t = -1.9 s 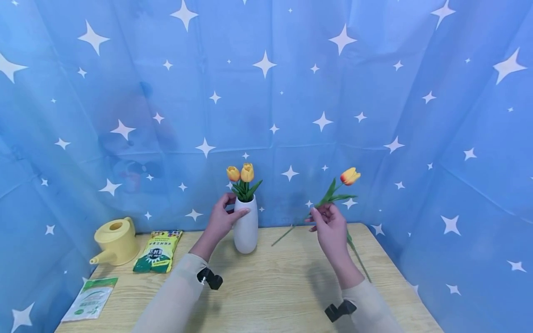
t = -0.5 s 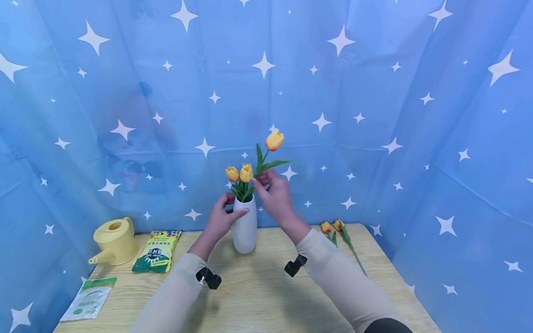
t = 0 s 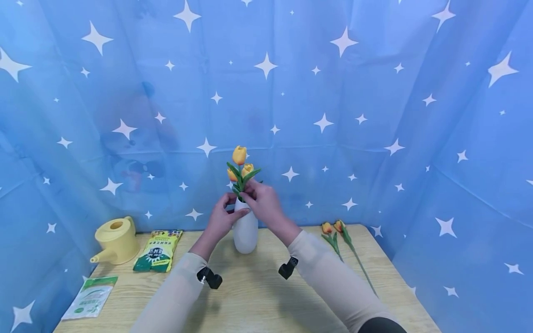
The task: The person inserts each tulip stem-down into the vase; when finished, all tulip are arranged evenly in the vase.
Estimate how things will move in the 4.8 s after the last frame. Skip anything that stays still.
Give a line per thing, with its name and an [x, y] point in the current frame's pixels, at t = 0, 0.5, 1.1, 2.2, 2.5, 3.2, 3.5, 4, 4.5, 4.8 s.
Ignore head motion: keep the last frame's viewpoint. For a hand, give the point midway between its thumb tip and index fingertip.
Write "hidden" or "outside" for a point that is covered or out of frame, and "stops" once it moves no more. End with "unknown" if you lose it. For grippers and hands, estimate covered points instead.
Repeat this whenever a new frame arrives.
right hand: [246, 193] [245, 200] [245, 197] [246, 196] [255, 196] [321, 227] [339, 239] [344, 251] stops

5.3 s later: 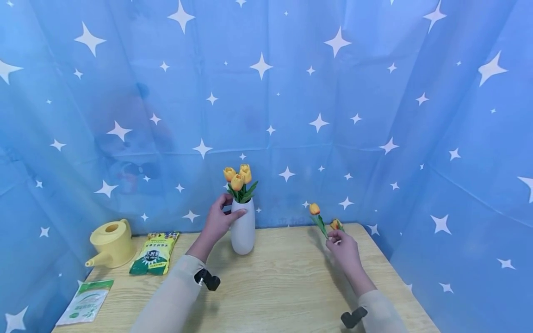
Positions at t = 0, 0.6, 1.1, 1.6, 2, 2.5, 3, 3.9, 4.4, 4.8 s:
yellow-orange tulip: [324, 230] [316, 217] [313, 207] [320, 200] [327, 185] [317, 168] [293, 161] [261, 176] [254, 182] [250, 183]
right hand: [335, 240] [324, 225] [316, 217] [314, 208] [318, 189] [307, 175] [289, 169] [260, 189] [255, 197] [255, 197]

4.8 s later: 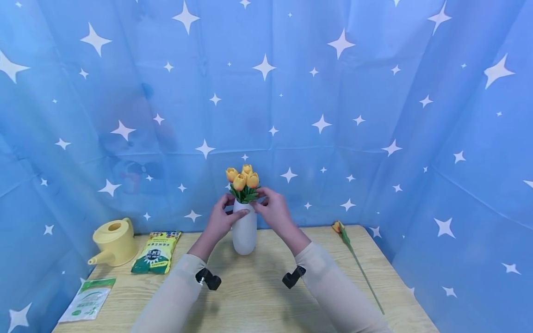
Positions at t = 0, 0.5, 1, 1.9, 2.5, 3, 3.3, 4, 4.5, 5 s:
yellow-orange tulip: [352, 251] [352, 251] [352, 251] [352, 251] [352, 251] [352, 251] [349, 248] [352, 233] [357, 219] [351, 202]
right hand: [257, 198] [260, 200] [273, 204] [351, 226] [360, 248] [359, 253] [359, 253] [356, 240] [349, 225] [339, 210]

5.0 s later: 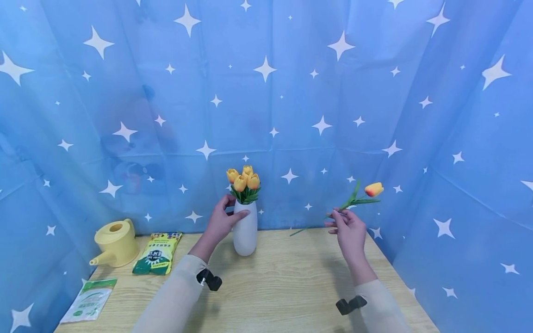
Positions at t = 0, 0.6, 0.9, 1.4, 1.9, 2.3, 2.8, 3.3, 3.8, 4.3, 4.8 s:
yellow-orange tulip: [350, 203] [337, 184] [331, 174] [320, 164] [300, 160] [289, 158] [275, 167] [268, 174] [267, 176] [265, 182] [261, 188]
right hand: [339, 211] [325, 192] [318, 181] [304, 172] [289, 172] [280, 172] [268, 182] [262, 191] [265, 188] [265, 190] [260, 198]

